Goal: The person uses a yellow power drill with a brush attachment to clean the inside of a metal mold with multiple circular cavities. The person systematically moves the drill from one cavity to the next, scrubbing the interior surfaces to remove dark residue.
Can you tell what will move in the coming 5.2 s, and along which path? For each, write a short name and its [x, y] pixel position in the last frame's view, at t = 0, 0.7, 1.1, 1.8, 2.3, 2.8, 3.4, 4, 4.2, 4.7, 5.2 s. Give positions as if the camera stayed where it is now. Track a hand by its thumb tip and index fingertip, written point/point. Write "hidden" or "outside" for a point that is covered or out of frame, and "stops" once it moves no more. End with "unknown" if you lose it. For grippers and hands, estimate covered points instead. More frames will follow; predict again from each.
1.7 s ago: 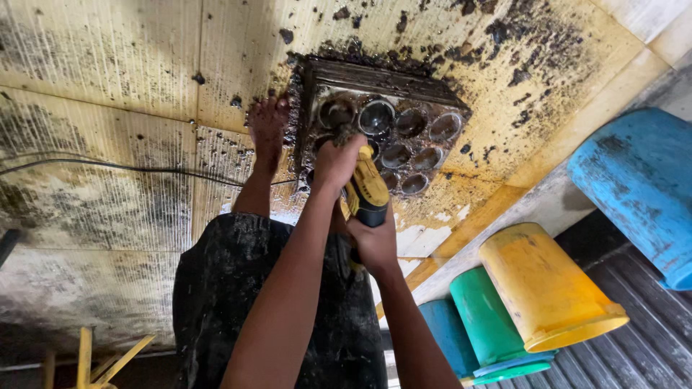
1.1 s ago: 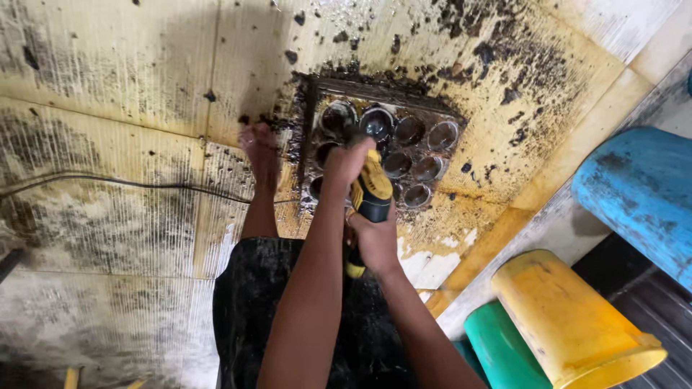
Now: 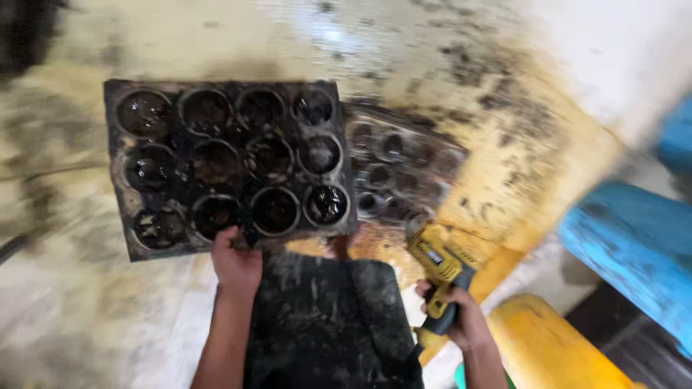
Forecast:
yellow power drill: [440, 263] [424, 259] [403, 258] [392, 270] [381, 261] [382, 262] [384, 261] [384, 269] [384, 265] [375, 267] [367, 263]
black twelve-cavity metal mold: [230, 165] [397, 179] stops
left hand: [240, 228]/[244, 214] [400, 222]/[390, 232] [412, 228]/[398, 237] [391, 239]/[388, 243] [384, 227]/[370, 219] [386, 227]/[374, 225] [391, 227]/[370, 224] [391, 238]/[369, 239] [393, 235]/[380, 242] [379, 235]/[361, 214] [368, 235]/[358, 236]
right hand: [452, 301]/[431, 286] [418, 295]/[415, 285] [390, 287]/[399, 273] [384, 310]/[408, 269] [372, 294]/[388, 257] [371, 295]/[384, 263] [374, 288]/[383, 268] [371, 295]/[386, 271] [368, 294]/[390, 268] [362, 305]/[387, 265] [352, 290]/[369, 261]

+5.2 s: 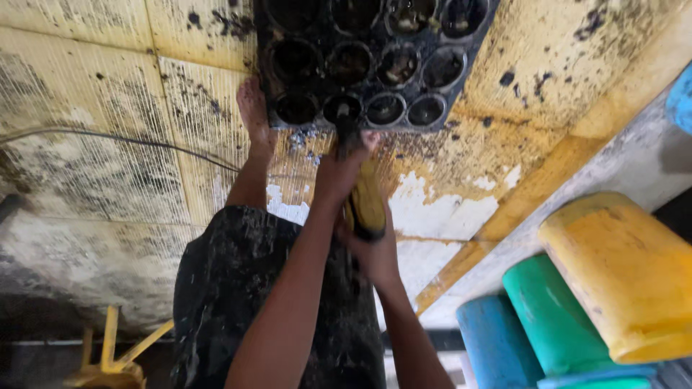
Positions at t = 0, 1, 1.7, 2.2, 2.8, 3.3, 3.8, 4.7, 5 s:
yellow power drill: [364, 192] [367, 186] [330, 195] [337, 187] [346, 162] [339, 156] [340, 165] [368, 159] [368, 168]
left hand: [365, 153]/[359, 154] [367, 138]/[356, 146] [329, 159]/[332, 163] [339, 149]/[341, 155] [342, 117]/[342, 127] [336, 109]/[340, 123] [337, 117]/[342, 137] [376, 117]/[372, 133] [370, 122]/[364, 136]
right hand: [340, 230]/[364, 191] [350, 223]/[349, 209] [307, 239]/[333, 198] [312, 234]/[342, 190] [331, 222]/[345, 167] [313, 201]/[331, 169] [314, 216]/[344, 159] [337, 202]/[360, 166] [339, 208]/[341, 192]

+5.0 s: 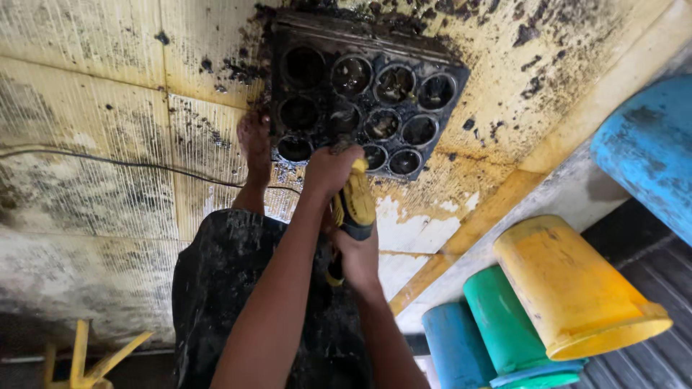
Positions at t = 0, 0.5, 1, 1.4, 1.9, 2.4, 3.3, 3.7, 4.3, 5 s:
yellow power drill: [355, 194] [352, 184] [388, 195] [372, 190] [377, 194] [376, 196] [397, 192] [414, 202] [413, 167] [429, 180]
left hand: [356, 154]/[349, 164] [354, 144]/[345, 155] [393, 155]/[383, 168] [375, 149]/[362, 159] [375, 149]/[368, 160] [377, 152]/[373, 158] [403, 154]/[390, 163] [414, 154]/[405, 160] [423, 115]/[399, 129] [443, 134]/[416, 148]
right hand: [331, 231]/[332, 216] [327, 216]/[335, 202] [366, 230]/[377, 213] [352, 229]/[373, 192] [359, 234]/[363, 213] [358, 235]/[363, 223] [377, 228]/[388, 210] [397, 245]/[407, 217] [393, 205]/[390, 201] [412, 208]/[401, 211]

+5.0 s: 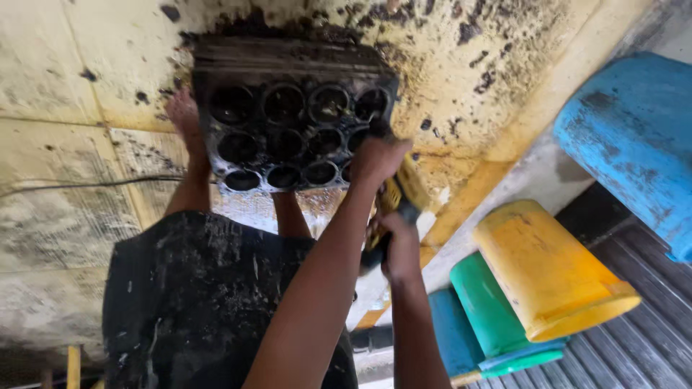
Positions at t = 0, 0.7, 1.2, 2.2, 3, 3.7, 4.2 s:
yellow power drill: [401, 188] [376, 187] [371, 202] [346, 179] [307, 172] [319, 151] [407, 127]
left hand: [412, 142]/[388, 157] [384, 135]/[363, 153] [377, 151]/[357, 171] [342, 125]/[339, 146] [308, 120]/[306, 142] [308, 101]/[310, 123] outside/[22, 28]
right hand: [386, 217]/[376, 220] [355, 218]/[353, 211] [353, 232]/[350, 229] [334, 223]/[332, 217] [285, 223]/[296, 186] [295, 193]/[301, 178] [419, 158]/[411, 148]

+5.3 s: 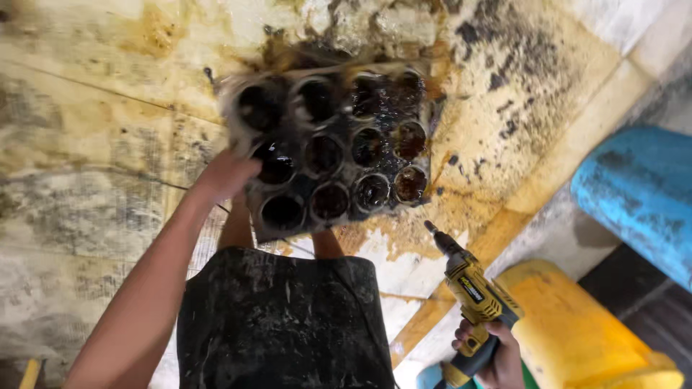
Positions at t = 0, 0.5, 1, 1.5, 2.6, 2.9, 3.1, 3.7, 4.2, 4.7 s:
yellow power drill: [477, 294] [406, 239] [401, 244] [394, 240] [379, 239] [385, 240] [383, 242] [382, 242] [375, 242] [359, 244]
greasy silver twelve-cavity metal mold: [333, 149] [403, 161] stops
left hand: [257, 169]/[250, 176] [330, 189]/[317, 191] [405, 210]/[389, 218] [402, 204]/[391, 212] [380, 201]/[373, 201] [389, 205]/[373, 208] [387, 206]/[365, 208] [391, 201]/[365, 202] [387, 205]/[363, 204] [359, 211]/[352, 215]
right hand: [485, 325]/[465, 311] [395, 272]/[394, 267] [386, 277]/[392, 265] [379, 278]/[406, 239] [359, 271]/[388, 238] [365, 273]/[390, 239] [366, 271]/[387, 237] [364, 275]/[385, 239] [358, 273]/[373, 242] [347, 278]/[371, 242]

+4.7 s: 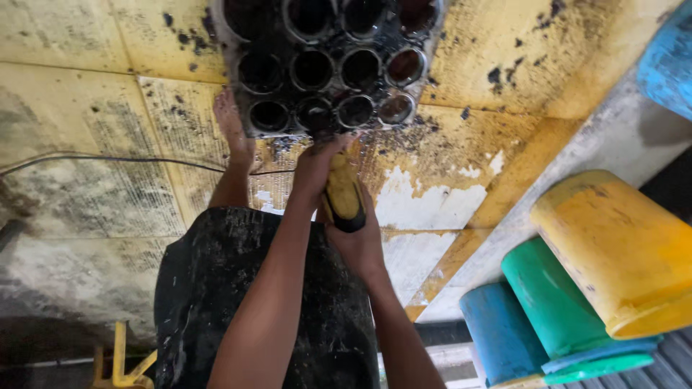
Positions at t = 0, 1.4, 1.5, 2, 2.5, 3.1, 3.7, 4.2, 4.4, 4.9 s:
yellow power drill: [343, 186] [350, 189] [352, 182] [350, 180] [350, 178] [337, 182] [331, 199] [334, 182] [335, 176] [329, 171]
left hand: [337, 148]/[337, 154] [358, 145]/[353, 152] [354, 146]/[350, 149] [353, 135]/[337, 145] [349, 137]/[341, 141] [340, 132]/[341, 135] [333, 145]/[335, 142] [336, 140]/[330, 145] [334, 139]/[328, 147] [330, 125]/[328, 131]
right hand: [328, 226]/[355, 182] [327, 228]/[357, 187] [333, 223]/[356, 183] [332, 215]/[337, 206] [333, 216]/[351, 185] [312, 217]/[350, 179] [310, 243]/[351, 194] [314, 223]/[343, 177] [320, 219]/[340, 174] [310, 212]/[337, 161]

